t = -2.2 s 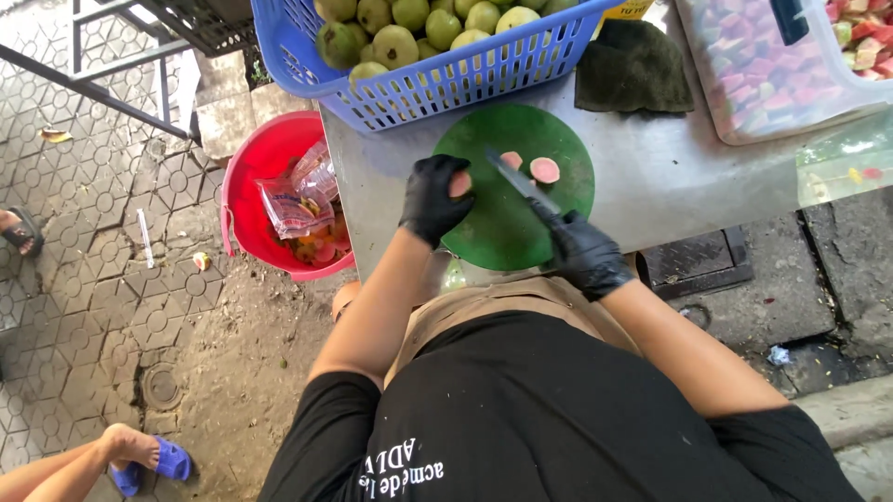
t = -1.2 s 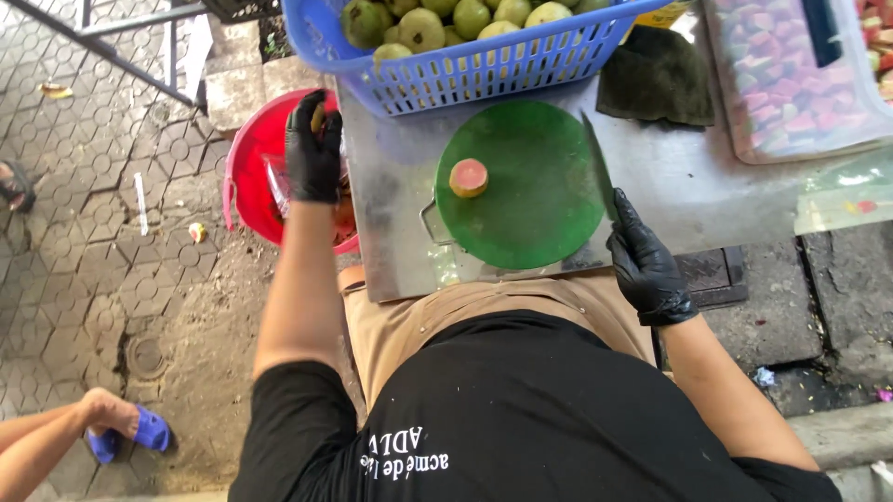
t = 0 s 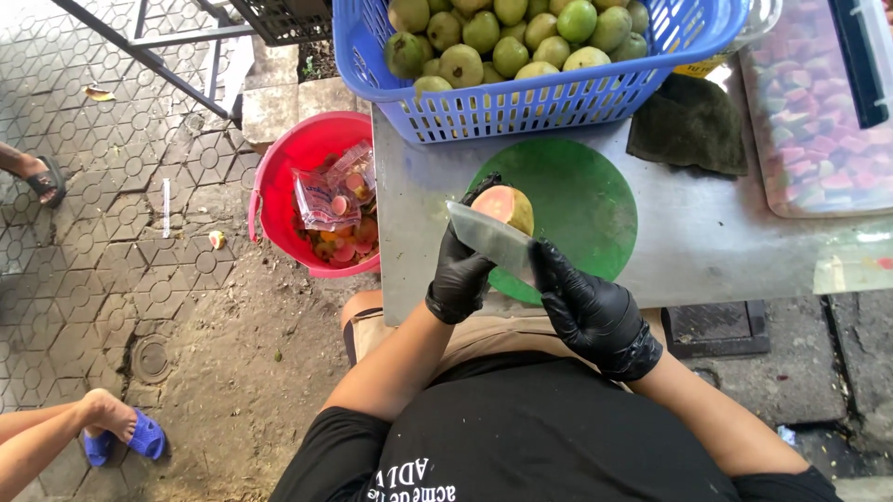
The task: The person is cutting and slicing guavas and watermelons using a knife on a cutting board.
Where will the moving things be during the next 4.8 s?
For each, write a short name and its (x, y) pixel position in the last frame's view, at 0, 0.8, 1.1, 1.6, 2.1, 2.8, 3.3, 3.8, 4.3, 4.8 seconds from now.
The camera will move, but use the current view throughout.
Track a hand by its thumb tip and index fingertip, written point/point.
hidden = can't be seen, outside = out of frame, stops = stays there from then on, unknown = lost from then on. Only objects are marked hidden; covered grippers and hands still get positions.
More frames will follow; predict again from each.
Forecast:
kitchen knife: (505, 247) (392, 244) (373, 255) (351, 262) (349, 261) (345, 275) (354, 271) (341, 267) (346, 254) (344, 277)
pink-fleshed guava: (504, 212) (407, 210) (389, 227) (378, 253) (382, 241) (402, 239) (392, 223) (400, 219) (379, 224) (365, 227)
left hand: (507, 246)/(487, 191) (419, 268)/(379, 187) (395, 276)/(360, 204) (374, 299)/(365, 225) (368, 284)/(379, 204) (326, 233)/(337, 194) (338, 220)/(357, 185) (358, 224)/(379, 196) (333, 205)/(369, 194) (330, 193)/(371, 198)
right hand: (548, 294)/(548, 240) (455, 277)/(432, 217) (440, 285)/(416, 212) (423, 290)/(393, 232) (420, 288)/(393, 230) (421, 301)/(386, 252) (425, 291)/(397, 228) (410, 283)/(379, 237) (421, 277)/(391, 233) (426, 282)/(382, 227)

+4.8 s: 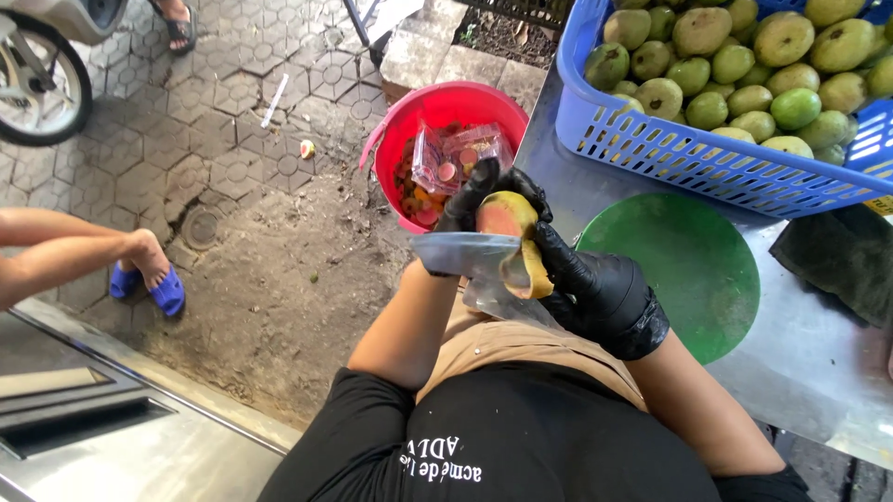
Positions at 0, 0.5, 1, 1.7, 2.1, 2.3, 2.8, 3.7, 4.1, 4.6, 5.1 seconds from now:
kitchen knife: (476, 255) (478, 254) (484, 240) (477, 236) (482, 237) (479, 242) (498, 100) (458, 214) (460, 213) (466, 207) (468, 226)
pink-fleshed guava: (505, 218) (501, 227) (508, 209) (529, 203) (527, 209) (516, 216) (444, 179) (473, 188) (482, 195) (484, 208) (480, 216)
left hand: (499, 175)/(528, 195) (500, 174)/(525, 202) (503, 170)/(528, 183) (514, 193)/(537, 182) (516, 211)/(536, 182) (512, 230)/(532, 191) (418, 165)/(457, 159) (439, 174)/(471, 188) (458, 185)/(480, 186) (465, 198)/(488, 188) (455, 207)/(490, 195)
right hand: (545, 293)/(538, 226) (550, 285)/(528, 234) (535, 281)/(530, 234) (538, 269)/(539, 224) (542, 271)/(541, 217) (543, 282)/(543, 218) (531, 176)/(528, 124) (505, 258)/(490, 196) (510, 263)/(502, 198) (513, 260)/(510, 201) (511, 273)/(520, 199)

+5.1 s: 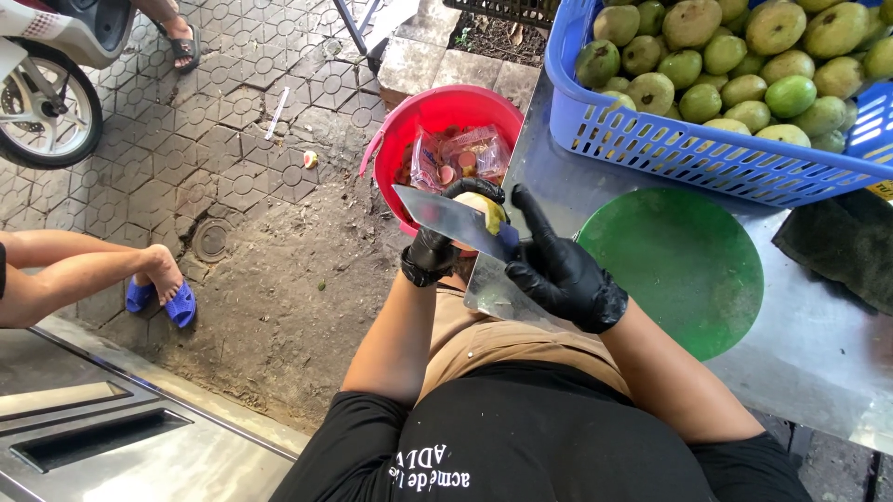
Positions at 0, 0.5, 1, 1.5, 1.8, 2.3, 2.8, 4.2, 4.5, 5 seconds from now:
kitchen knife: (465, 226) (457, 241) (462, 239) (479, 115) (451, 63) (509, 108) (684, 227) (652, 270) (645, 267) (678, 253)
pink-fleshed guava: (477, 215) (475, 228) (498, 212) (448, 188) (435, 163) (455, 168) (641, 244) (633, 249) (634, 250) (647, 246)
left hand: (451, 207)/(487, 193) (448, 230)/(494, 212) (477, 217)/(514, 201) (407, 169)/(458, 164) (406, 165)/(437, 150) (425, 165)/(459, 152) (648, 239)/(648, 222) (626, 250)/(612, 247) (627, 255)/(610, 250) (644, 258)/(635, 220)
right hand: (510, 272)/(516, 198) (516, 282)/(505, 224) (517, 272)/(526, 198) (510, 194)/(498, 141) (479, 75)/(471, 106) (529, 153)/(520, 123) (695, 285)/(713, 246) (672, 314)/(678, 309) (659, 310)/(661, 304) (680, 295)/(697, 257)

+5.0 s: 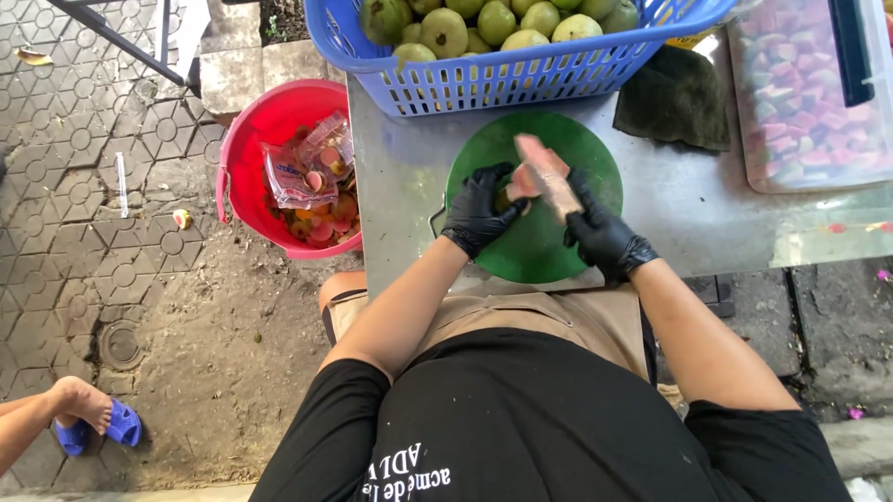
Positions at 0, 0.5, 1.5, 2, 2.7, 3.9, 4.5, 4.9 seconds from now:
kitchen knife: (551, 181) (519, 205) (535, 209) (524, 210) (521, 215) outside outside (551, 216)
pink-fleshed guava: (519, 187) (497, 205) (504, 207) (502, 194) (503, 195) outside hidden hidden
round pink guava slice: (530, 176) (538, 172) (538, 172) (538, 172) (538, 172) hidden (546, 190) (513, 202)
left hand: (521, 200)/(500, 165) (490, 227)/(466, 160) (513, 222)/(500, 172) (504, 224)/(490, 203) (499, 219)/(482, 199) unknown
right hand: (566, 221)/(570, 177) (554, 257)/(537, 210) (566, 265)/(556, 213) (533, 245)/(519, 203) (548, 254)/(532, 208) outside outside (575, 274)/(573, 223)

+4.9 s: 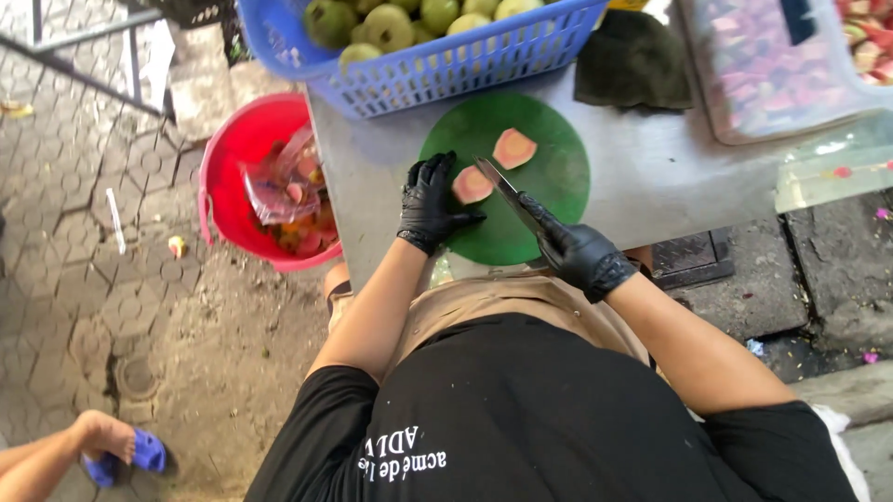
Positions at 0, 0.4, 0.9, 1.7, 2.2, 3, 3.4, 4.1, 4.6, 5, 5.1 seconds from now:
kitchen knife: (508, 191) (490, 190) (480, 186) (514, 159) (504, 187) (490, 191) (509, 171) (675, 227) (690, 215) (607, 183) (598, 179)
guava wedge with green rind: (513, 148) (513, 148) (513, 148) (513, 148) (513, 148) (513, 148) (513, 148) (513, 148) (506, 154) (500, 159) (494, 161)
left hand: (478, 213)/(454, 155) (471, 206)/(452, 180) (467, 200)/(447, 179) (461, 184)/(476, 148) (487, 199)/(468, 165) (475, 201)/(455, 181) (493, 202)/(466, 155) outside (606, 160)/(620, 117) (505, 171)/(497, 142) (495, 169)/(489, 146)
right hand: (541, 244)/(530, 194) (520, 231)/(497, 187) (510, 222)/(489, 182) (538, 209)/(531, 159) (531, 229)/(515, 182) (520, 230)/(496, 191) (536, 233)/(526, 186) (658, 285)/(684, 241) (664, 278)/(693, 236) (604, 250)/(632, 192) (597, 244)/(622, 185)

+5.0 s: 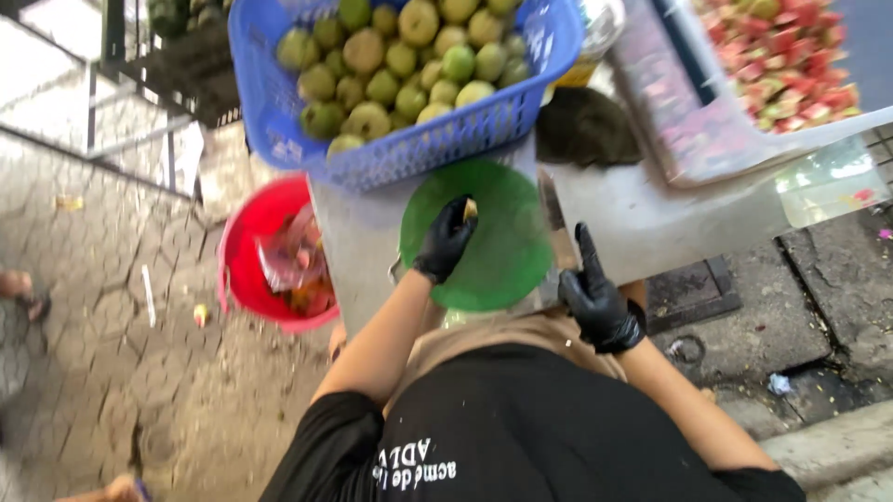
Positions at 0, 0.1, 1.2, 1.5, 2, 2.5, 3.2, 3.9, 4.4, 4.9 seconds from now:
kitchen knife: (557, 223) (548, 220) (465, 226) (492, 217) (461, 225) (459, 228) (537, 245) (549, 246) (555, 235) (556, 221)
guava wedge with green rind: (470, 211) (466, 212) (449, 222) (452, 213) (451, 219) (453, 215) (464, 227) outside hidden hidden
left hand: (474, 220)/(466, 196) (467, 219)/(461, 200) (448, 237)/(462, 207) (462, 228)/(449, 198) (454, 235)/(441, 214) (450, 234)/(435, 220) (478, 234)/(475, 222) outside (419, 51)/(412, 30) (450, 25)/outside
right hand: (563, 283)/(580, 229) (555, 278)/(570, 224) (509, 251)/(478, 225) (526, 258)/(507, 222) (492, 255)/(470, 223) (487, 256)/(465, 225) (546, 279)/(549, 245) (557, 283)/(563, 252) (563, 275)/(563, 240) (563, 265)/(567, 228)

